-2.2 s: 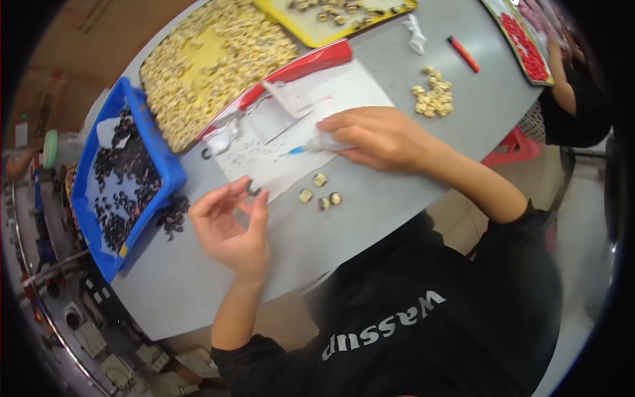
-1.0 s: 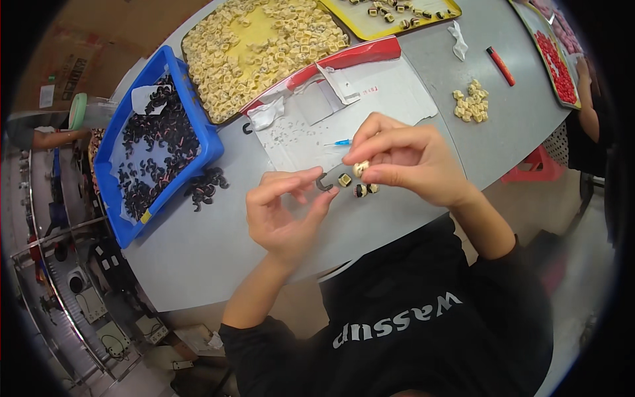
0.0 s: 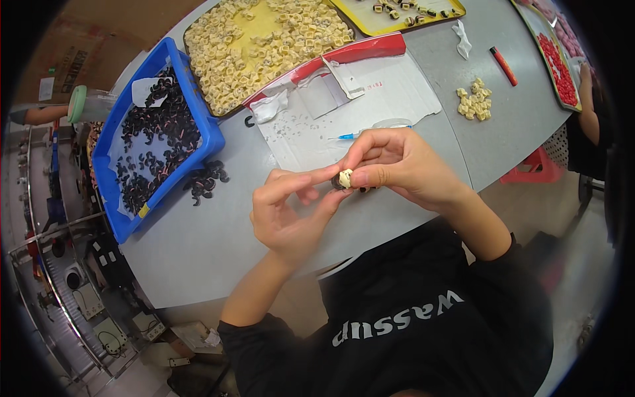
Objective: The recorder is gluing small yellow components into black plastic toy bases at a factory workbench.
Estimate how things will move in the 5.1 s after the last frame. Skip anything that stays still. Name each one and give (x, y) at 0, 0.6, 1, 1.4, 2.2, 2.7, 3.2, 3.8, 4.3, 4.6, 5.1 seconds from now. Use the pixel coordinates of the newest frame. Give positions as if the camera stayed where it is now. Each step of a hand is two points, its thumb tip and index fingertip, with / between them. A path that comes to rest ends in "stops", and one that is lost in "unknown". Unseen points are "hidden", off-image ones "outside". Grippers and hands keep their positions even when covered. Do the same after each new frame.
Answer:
black C-shaped plastic base: (336, 182) (340, 192) (344, 197) (361, 225) (366, 252) (364, 255) (363, 257) (364, 259) (343, 206) (349, 247) (374, 277)
small pale yellow toy component: (345, 178) (348, 191) (349, 197) (366, 228) (366, 257) (365, 260) (364, 261) (365, 263) (349, 203) (355, 246) (375, 281)
left hand: (343, 193)/(305, 179) (348, 200)/(310, 191) (352, 207)/(312, 195) (368, 225)/(350, 210) (365, 243)/(358, 236) (377, 262)/(358, 245) (377, 255)/(358, 245) (384, 273)/(352, 257) (359, 220)/(342, 187) (364, 249)/(347, 227) (378, 284)/(370, 271)
right hand: (357, 180)/(352, 169) (358, 190)/(360, 163) (356, 200)/(367, 159) (375, 236)/(384, 173) (376, 266)/(380, 193) (375, 270)/(378, 195) unknown

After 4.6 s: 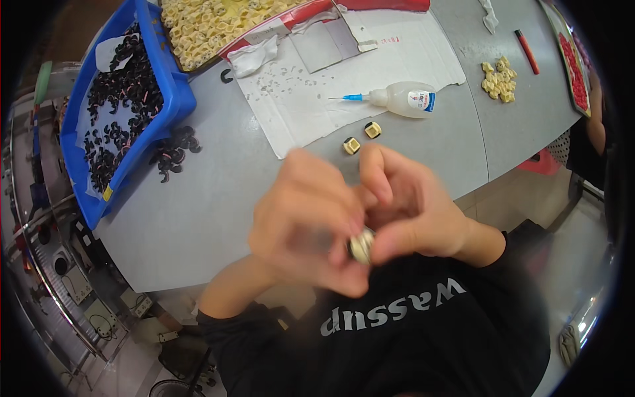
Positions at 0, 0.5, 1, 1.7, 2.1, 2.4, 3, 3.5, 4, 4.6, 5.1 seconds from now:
clear glue bottle with blue needle tip: (405, 99) (405, 99) (405, 99) (405, 99) (405, 99) (405, 99) (405, 99) (422, 83) (463, 54) (422, 16) (391, 39)
black C-shaped plastic base: (354, 247) (383, 283) (388, 281) (383, 284) (382, 284) (372, 265) (359, 144) (368, 140) stops
small pale yellow toy component: (362, 245) (384, 288) (387, 290) (383, 292) (381, 292) (377, 268) (361, 142) (369, 138) stops
black C-shaped plastic base: hidden hidden hidden hidden hidden hidden hidden (174, 175) (161, 177) (328, 118) (340, 143)
left hand: (374, 249)/(357, 224) (386, 290)/(381, 281) (387, 290)/(383, 283) (378, 285)/(377, 287) (375, 282)/(372, 287) (381, 272)/(366, 262) (346, 161)/(349, 134) (176, 181)/(164, 176) (168, 179)/(162, 177) (321, 132)/(322, 111) (338, 154)/(333, 131)
right hand: (376, 255)/(390, 201) (400, 297)/(407, 229) (400, 303)/(420, 222) (392, 302)/(420, 224) unknown

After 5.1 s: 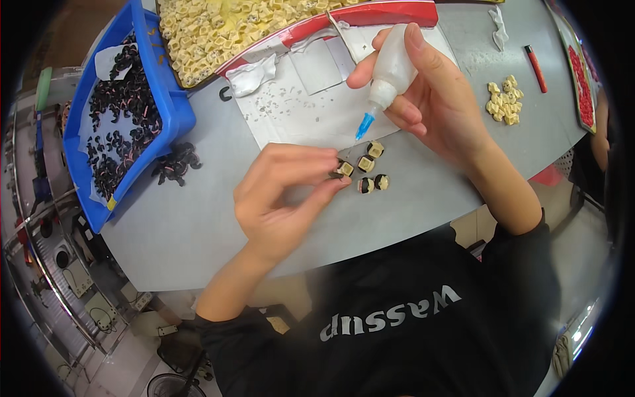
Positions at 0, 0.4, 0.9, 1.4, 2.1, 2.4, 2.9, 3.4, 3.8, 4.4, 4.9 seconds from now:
clear glue bottle with blue needle tip: (393, 67) (386, 84) (381, 89) (382, 88) (384, 86) (385, 84) (386, 81) (416, 57) (438, 118) (405, 128) (405, 128)
black C-shaped plastic base: (336, 170) (332, 172) (332, 170) (333, 171) (331, 171) (334, 171) (333, 171) (328, 167) (314, 161) stops
left hand: (335, 179)/(329, 159) (338, 181)/(304, 146) (338, 178)/(306, 148) (340, 178)/(308, 149) (339, 180)/(302, 151) (342, 180)/(304, 146) (340, 181)/(304, 148) (337, 178)/(298, 144) (325, 170)/(284, 143) (313, 168)/(277, 143) (320, 168)/(282, 144)
right hand: (421, 25)/(370, 46) (412, 40)/(369, 63) (396, 49)/(373, 60) (394, 48)/(376, 62) (399, 42)/(379, 57) (402, 41)/(384, 58) (402, 37)/(385, 58) (445, 12)/(391, 31) (436, 127)/(450, 101) (504, 92)/(514, 87) (468, 75)/(460, 60)

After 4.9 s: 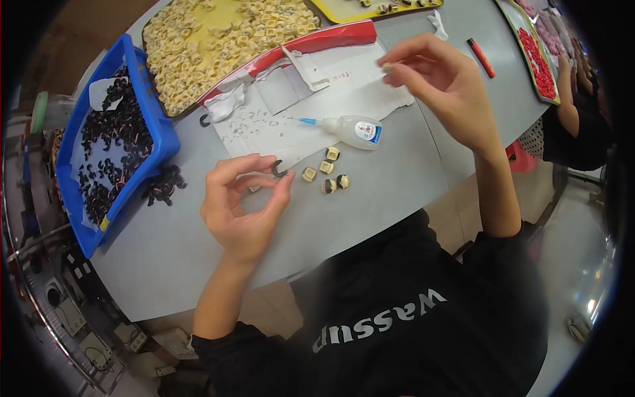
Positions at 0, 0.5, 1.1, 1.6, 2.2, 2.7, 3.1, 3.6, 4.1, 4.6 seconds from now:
black C-shaped plastic base: (277, 170) (278, 172) (290, 184) (303, 195) (321, 239) (324, 249) (325, 249) (326, 251) (323, 251) (293, 203)
small pale yellow toy component: (388, 68) (300, 153) (299, 183) (306, 199) (323, 244) (324, 255) (326, 256) (327, 259) (324, 256) (298, 201)
left hand: (287, 175)/(253, 154) (284, 179)/(254, 163) (303, 196)/(271, 185) (308, 212)/(282, 205) (332, 249)/(312, 232) (324, 258)/(317, 251) (323, 267)/(317, 252) (329, 271)/(320, 256) (324, 264)/(310, 249) (314, 210)/(283, 187)
right hand: (400, 74)/(392, 63) (313, 159)/(299, 140) (308, 189)/(306, 163) (312, 208)/(329, 136) (340, 254)/(331, 172) (343, 265)/(330, 183) (344, 266)/(331, 184) (346, 267)/(331, 187) (344, 266)/(329, 186) (315, 198)/(324, 163)

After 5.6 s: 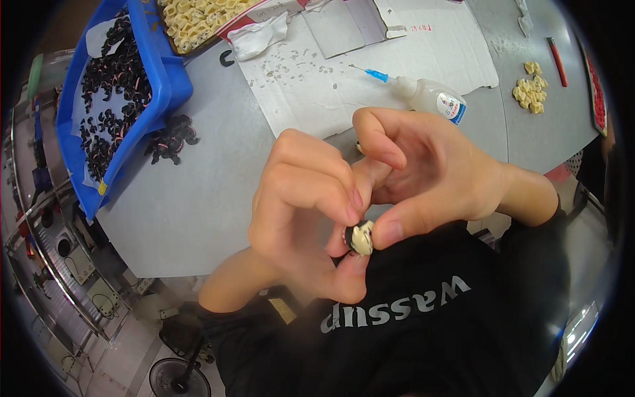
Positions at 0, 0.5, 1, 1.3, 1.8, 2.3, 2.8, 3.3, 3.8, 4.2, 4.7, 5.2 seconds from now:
clear glue bottle with blue needle tip: (433, 98) (433, 98) (433, 98) (433, 98) (433, 98) (433, 98) (433, 98) (433, 98) (436, 99) (439, 86) (452, 28) (449, 35)
black C-shaped plastic base: (350, 238) (339, 199) (336, 193) (334, 194) (352, 249) (379, 295) (381, 300) (380, 298) (363, 173) (368, 166) stops
small pale yellow toy component: (362, 237) (351, 198) (347, 191) (345, 192) (364, 248) (381, 300) (383, 306) (382, 303) (369, 171) (372, 166) stops
black C-shaped plastic base: hidden hidden hidden hidden hidden hidden hidden hidden hidden (175, 160) (171, 163) (269, 120)
left hand: (361, 236)/(347, 208) (347, 213)/(340, 168) (344, 206)/(338, 166) (344, 206)/(334, 167) (361, 243)/(346, 223) (391, 319)/(359, 288) (393, 318)/(372, 292) (386, 315)/(363, 293) (346, 183)/(362, 165) (190, 171)/(172, 165) (181, 166)/(177, 163) (265, 132)/(273, 92)
right hand: (384, 247)/(395, 165) (373, 204)/(386, 150) unknown

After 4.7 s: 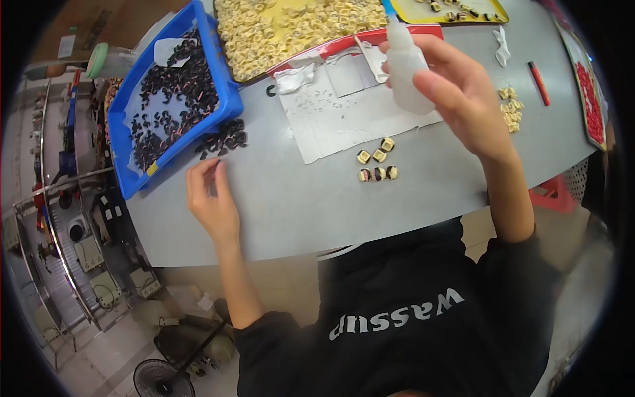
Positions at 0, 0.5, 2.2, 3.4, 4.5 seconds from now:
clear glue bottle with blue needle tip: (408, 73) (403, 79) (416, 94) (421, 90) (443, 46)
black C-shaped plastic base: (217, 162) (299, 133) (361, 180) (357, 176) (342, 162)
left hand: (225, 166)/(222, 163) (297, 139)/(303, 116) (371, 207)/(358, 170) (370, 207)/(354, 168) (354, 192)/(342, 155)
right hand: (418, 81)/(390, 48) (418, 59)/(379, 63) (434, 67)/(396, 72) (419, 75)/(404, 71) (469, 38)/(436, 32)

